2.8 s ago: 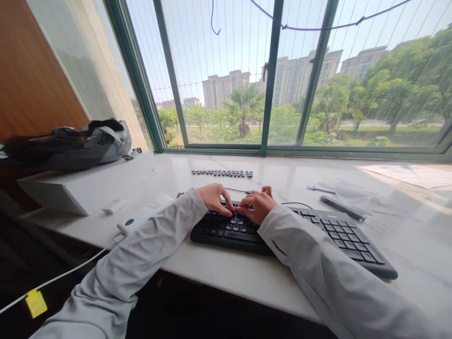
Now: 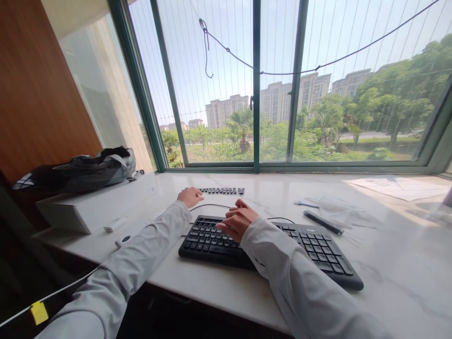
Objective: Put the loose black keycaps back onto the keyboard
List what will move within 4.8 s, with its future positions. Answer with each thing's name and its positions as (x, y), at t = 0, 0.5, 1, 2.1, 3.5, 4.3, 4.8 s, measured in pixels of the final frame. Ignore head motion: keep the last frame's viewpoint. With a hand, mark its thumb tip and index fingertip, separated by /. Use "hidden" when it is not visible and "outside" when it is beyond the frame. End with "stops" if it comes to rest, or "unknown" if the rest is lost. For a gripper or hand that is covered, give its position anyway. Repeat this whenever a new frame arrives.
black keycap: hidden hidden hidden (234, 211) (225, 229) stops
left hand: (204, 199)/(202, 196) (212, 191)/(209, 190) (211, 184)/(207, 188) (233, 216)/(233, 211) (224, 231)/(227, 228) stops
right hand: (218, 227)/(230, 232) (220, 224)/(233, 230) (224, 216)/(232, 222) (234, 213)/(236, 211) (232, 222)/(235, 225) (228, 231)/(228, 232) (229, 232)/(227, 233)

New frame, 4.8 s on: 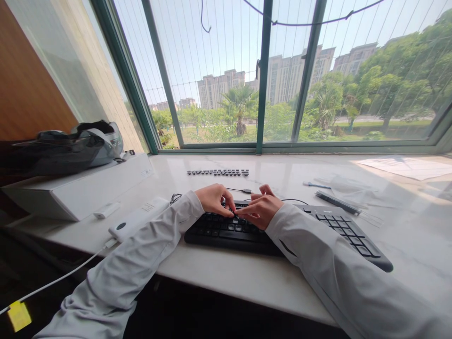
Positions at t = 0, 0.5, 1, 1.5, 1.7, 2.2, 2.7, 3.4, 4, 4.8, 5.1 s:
left hand: (233, 218)/(235, 214) (234, 218)/(234, 214) (234, 218)/(234, 214) (235, 216)/(234, 213) (235, 216)/(232, 212) (235, 217)/(233, 212) (236, 218)/(233, 214) (236, 217)/(233, 213) (236, 219)/(234, 214) (216, 187)/(212, 185) (209, 183)/(204, 182)
right hand: (238, 216)/(236, 217) (239, 220)/(235, 219) (239, 221)/(238, 221) (239, 220)/(237, 220) (239, 220)/(235, 219) (239, 220)/(236, 219) (239, 221)/(237, 220) (240, 219)/(235, 218) (239, 218)/(239, 222) (237, 216)/(236, 216) (239, 207)/(245, 210)

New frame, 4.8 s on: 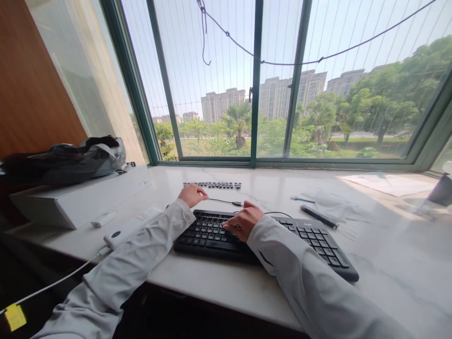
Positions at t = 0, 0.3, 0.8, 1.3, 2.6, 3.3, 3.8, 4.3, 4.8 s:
black keycap: hidden hidden hidden hidden (235, 207) (236, 208) (233, 208) (232, 210) (230, 218)
left hand: (209, 198)/(206, 196) (203, 194)/(199, 193) (208, 188)/(206, 188) (208, 185)/(206, 188) (234, 209)/(235, 210) (235, 212)/(237, 211) (236, 213)/(237, 206) (235, 216)/(236, 205) (231, 224)/(231, 218)
right hand: (225, 226)/(224, 226) (227, 217)/(233, 221) (230, 215)/(236, 220) (231, 214)/(237, 220) (237, 207)/(239, 206) (236, 208)/(239, 208) (234, 210)/(235, 210) (234, 211)/(236, 208) (230, 220)/(233, 218)

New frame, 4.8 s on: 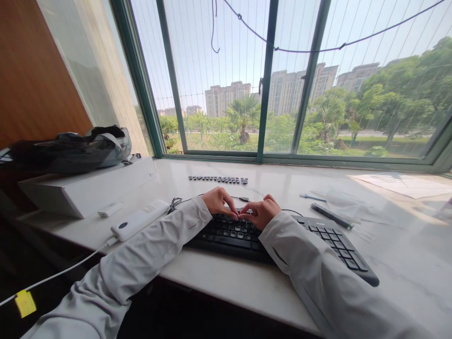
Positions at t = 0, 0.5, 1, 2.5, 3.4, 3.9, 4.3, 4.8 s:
black keycap: (238, 215) (240, 216) (238, 218) (238, 224) (237, 224) hidden hidden hidden
right hand: (238, 217)/(241, 215) (239, 219)/(240, 219) (238, 222)/(238, 220) (242, 227)/(245, 232) (242, 227)/(249, 233) (238, 224)/(239, 227) (239, 222)/(242, 227) (243, 214)/(250, 220)

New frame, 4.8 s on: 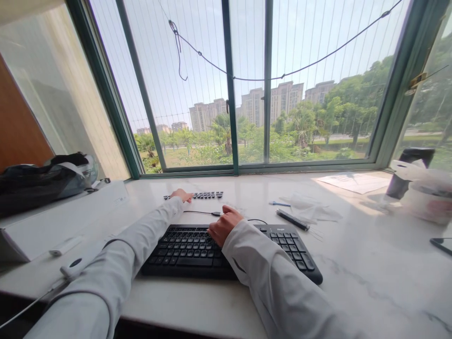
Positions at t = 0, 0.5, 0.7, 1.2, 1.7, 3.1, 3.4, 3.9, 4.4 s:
black keycap: hidden hidden hidden hidden hidden (212, 216) (211, 217) (212, 216) (208, 228)
left hand: (196, 195)/(190, 201) (196, 194)/(193, 193) (195, 193)/(192, 193) (194, 198)/(191, 201) (193, 197)/(191, 201) (207, 218)/(207, 218) (207, 221)/(211, 216) (210, 219)/(211, 216) (206, 232)/(206, 231)
right hand: (209, 229)/(218, 234) (208, 229)/(217, 235) (208, 229)/(216, 235) (208, 229)/(217, 235) (208, 230)/(217, 235) (213, 218)/(218, 216) (213, 218)/(216, 218) (211, 217)/(215, 219) (208, 233)/(213, 233)

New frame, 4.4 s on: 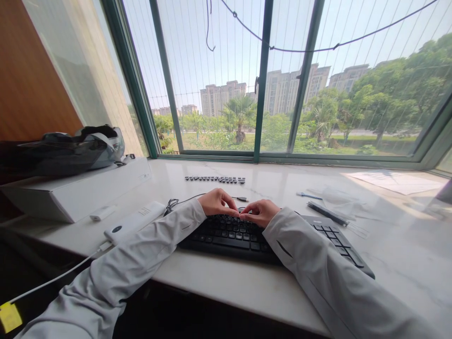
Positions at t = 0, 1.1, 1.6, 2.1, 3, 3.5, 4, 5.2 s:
black keycap: (239, 213) (242, 221) (242, 220) (239, 223) (242, 223) hidden hidden hidden
left hand: (240, 217)/(237, 216) (241, 225)/(242, 223) (236, 224)/(239, 228) (233, 227)/(232, 232) unknown
right hand: (239, 217)/(242, 218) (244, 225)/(244, 221) (243, 223)/(244, 223) (242, 226)/(244, 223) (247, 228)/(251, 230) (244, 222)/(247, 225) (245, 213)/(249, 217) (248, 206)/(251, 210)

